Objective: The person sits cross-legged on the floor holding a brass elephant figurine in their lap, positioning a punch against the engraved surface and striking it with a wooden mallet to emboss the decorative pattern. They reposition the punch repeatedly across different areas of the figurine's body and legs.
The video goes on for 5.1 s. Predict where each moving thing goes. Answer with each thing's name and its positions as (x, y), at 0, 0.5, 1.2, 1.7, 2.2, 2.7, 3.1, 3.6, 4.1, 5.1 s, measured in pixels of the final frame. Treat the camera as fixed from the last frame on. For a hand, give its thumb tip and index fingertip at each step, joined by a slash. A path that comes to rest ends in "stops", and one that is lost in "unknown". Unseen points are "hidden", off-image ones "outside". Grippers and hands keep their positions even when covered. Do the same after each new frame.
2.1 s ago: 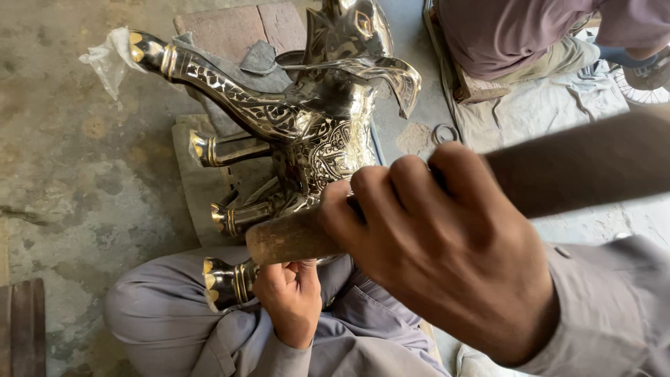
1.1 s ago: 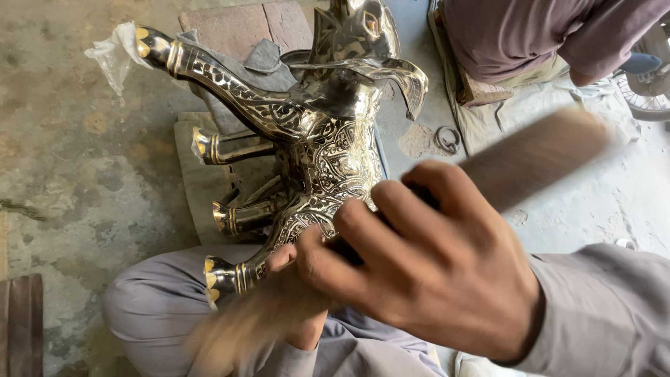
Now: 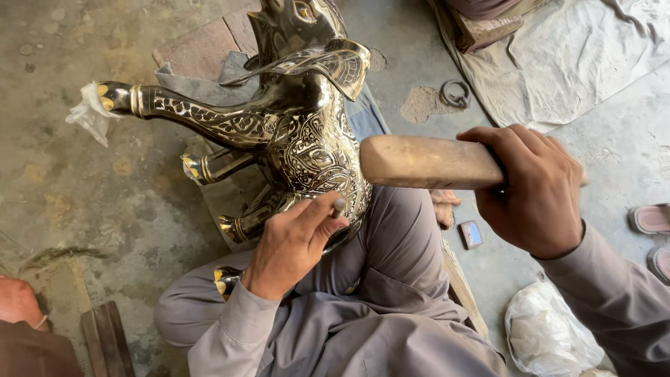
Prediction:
wooden mallet stick: (476, 165) (464, 181) (455, 172) (489, 160) (436, 167) (346, 122) (206, 168) (276, 148) (242, 202) (327, 119)
small metal punch: (338, 207) (336, 213) (339, 205) (346, 209) (251, 197) (252, 202) (250, 208) hidden hidden hidden
left hand: (345, 219)/(338, 193) (343, 220)/(339, 194) (345, 218)/(342, 189) (350, 224)/(345, 197) (266, 194)/(246, 189) (268, 191)/(253, 196) (271, 195)/(254, 201) (277, 201)/(264, 205) (293, 202)/(287, 200) (297, 193)/(289, 194)
right hand: (484, 176)/(470, 141) (444, 177)/(449, 158) (452, 181)/(451, 149) (450, 193)/(457, 163) (439, 197)/(456, 146) (333, 118)/(290, 83) (232, 169)/(173, 108) (234, 188)/(199, 166) (246, 202)/(186, 170) (268, 165)/(241, 139)

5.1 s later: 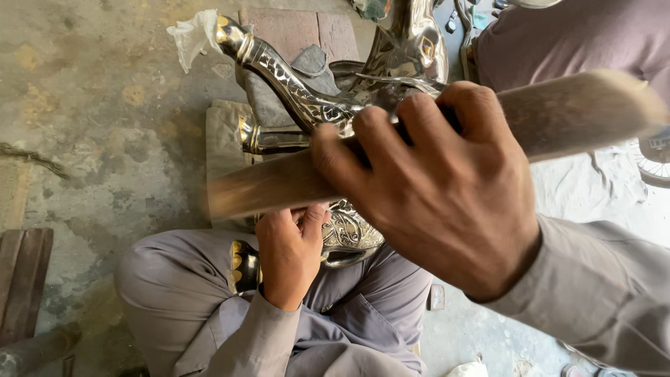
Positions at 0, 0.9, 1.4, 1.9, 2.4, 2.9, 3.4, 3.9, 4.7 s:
wooden mallet stick: (429, 147) (383, 161) (340, 163) (456, 151) (425, 127) (341, 138) (404, 143) (463, 134) (484, 140)
small metal punch: hidden (306, 216) (311, 202) (316, 196) (322, 194) (322, 192) (325, 191) (332, 194) (334, 196)
left hand: (323, 199)/(312, 196) (330, 199)/(315, 197) (331, 200)/(322, 201) (336, 194)/(317, 191) (342, 194)/(323, 193) (345, 194)/(325, 189) (348, 196)/(329, 192) (353, 198)/(335, 195) (356, 200)/(336, 194)
right hand: (347, 162)/(340, 128) (347, 165)/(325, 132) (357, 161)/(340, 118) (354, 147)/(385, 136) (367, 133)/(365, 108) (366, 128)/(341, 88) (392, 142)/(393, 110) (397, 127)/(401, 113) (422, 139)/(428, 115)

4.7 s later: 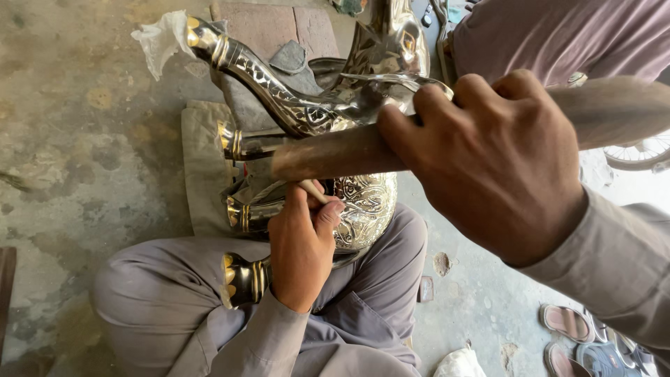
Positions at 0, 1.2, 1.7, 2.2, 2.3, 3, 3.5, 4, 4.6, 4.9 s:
wooden mallet stick: (466, 133) (439, 149) (398, 142) (412, 146) (484, 159) (465, 170) (451, 162) (477, 190) (483, 200) (474, 201)
small metal punch: (318, 195) (322, 200) (322, 198) (330, 197) (331, 201) (343, 202) (346, 195) (348, 205) (354, 202) (351, 210)
left hand: (341, 198)/(321, 193) (343, 205)/(323, 198) (345, 204)/(326, 198) (352, 207)/(335, 204) (352, 209)/(336, 203) (362, 212)/(343, 199) (362, 213)/(346, 201) (363, 217)/(345, 212) (366, 223)/(353, 202) (365, 223)/(354, 209)
right hand: (405, 134)/(410, 109) (420, 131)/(399, 120) (443, 142)/(412, 115) (449, 145)/(424, 110) (463, 139)/(434, 124) (483, 165)/(458, 139) (479, 191)/(470, 143) (479, 182)/(466, 162) (493, 202)/(475, 178) (492, 202)/(477, 174)

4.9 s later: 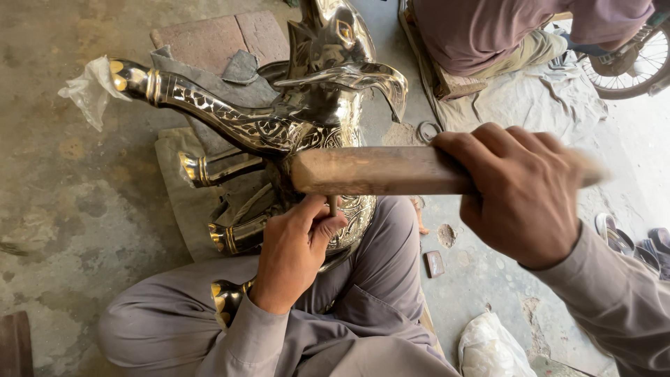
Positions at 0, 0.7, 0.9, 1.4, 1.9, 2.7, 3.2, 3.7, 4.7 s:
wooden mallet stick: (450, 171) (439, 174) (435, 187) (442, 179) (449, 195) (451, 218) (460, 213) (449, 232) (431, 231)
small metal punch: (333, 205) (341, 203) (338, 209) (344, 208) (350, 214) (351, 229) (354, 232) (302, 239) (197, 254)
left hand: (348, 215)/(336, 203) (352, 222)/(336, 208) (351, 224)/(339, 212) (353, 227)/(344, 208) (354, 233)/(346, 210) (354, 241)/(353, 219) (351, 249)/(351, 226) (345, 252)/(355, 235) (223, 254)/(212, 252)
right hand: (468, 169)/(447, 144) (460, 190)/(448, 153) (467, 205)/(448, 163) (463, 204)/(455, 163) (475, 206)/(464, 171) (462, 227)/(458, 195) (448, 230)/(457, 199) (458, 231)/(458, 209) (406, 241)/(409, 233)

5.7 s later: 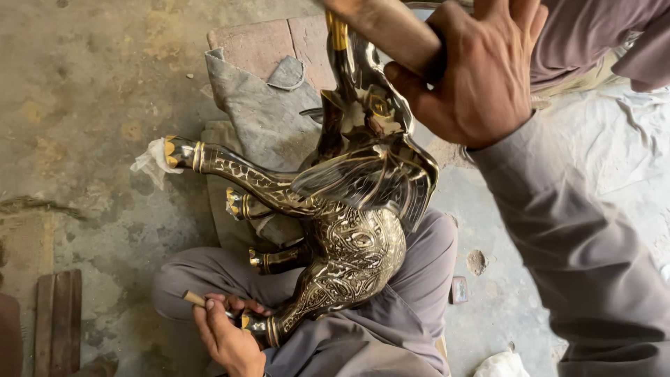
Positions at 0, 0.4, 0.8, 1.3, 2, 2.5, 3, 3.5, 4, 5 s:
brass elephant figurine: (345, 225) (342, 218) (351, 248) (317, 284) stops
wooden mallet stick: (419, 47) (462, 18) (604, 165) (467, 341) (513, 322) (447, 246) (283, 314) (332, 305) (401, 230) (366, 199)
small metal punch: (207, 304) (236, 310) (114, 271) (166, 71) (87, 181) (252, 293) (233, 297) (213, 301) (269, 274) (271, 267)
left hand: (209, 299)/(220, 294) (234, 310)/(249, 307) (115, 271)/(137, 268) (176, 88)/(182, 99) (115, 197)/(112, 191) (270, 285)/(255, 286) (279, 287)/(269, 284) (230, 308)/(234, 293) (287, 282)/(272, 267) (288, 278)/(274, 268)
right hand: (393, 71)/(432, 26) (417, 29)/outside (603, 149)/(588, 144) (463, 323)/(447, 320) (479, 322)/(480, 324) (435, 289)/(460, 247) (251, 283)/(236, 274) (348, 282)/(320, 243) (428, 252)/(406, 205) (389, 221)/(367, 194)

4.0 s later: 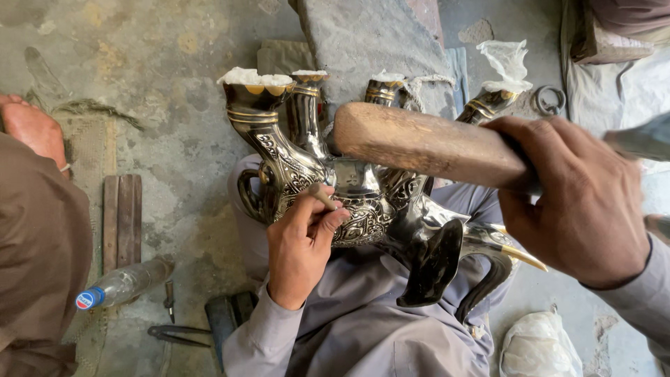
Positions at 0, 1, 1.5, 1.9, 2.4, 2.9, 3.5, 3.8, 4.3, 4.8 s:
wooden mallet stick: (487, 157) (445, 124) (457, 146) (495, 174) (497, 195) (503, 200) (462, 226) (506, 185) (466, 197) (448, 217)
small metal punch: (326, 199) (328, 192) (328, 193) (329, 200) (322, 181) (375, 183) (363, 183) (363, 187) stops
left hand: (344, 209)/(329, 192) (345, 204)/(330, 194) (346, 207)/(330, 195) (343, 210)/(330, 196) (344, 201)/(330, 185) (369, 206)/(373, 178) (361, 208)/(359, 183) (359, 211)/(365, 182) stops
right hand: (514, 184)/(501, 125) (467, 151)/(447, 117) (472, 154)/(457, 120) (483, 175)/(465, 143) (489, 214)/(519, 193) (471, 238)/(493, 218) (446, 252)/(472, 240) (460, 240)/(487, 200) (450, 237)/(473, 187) (454, 238)/(470, 196)

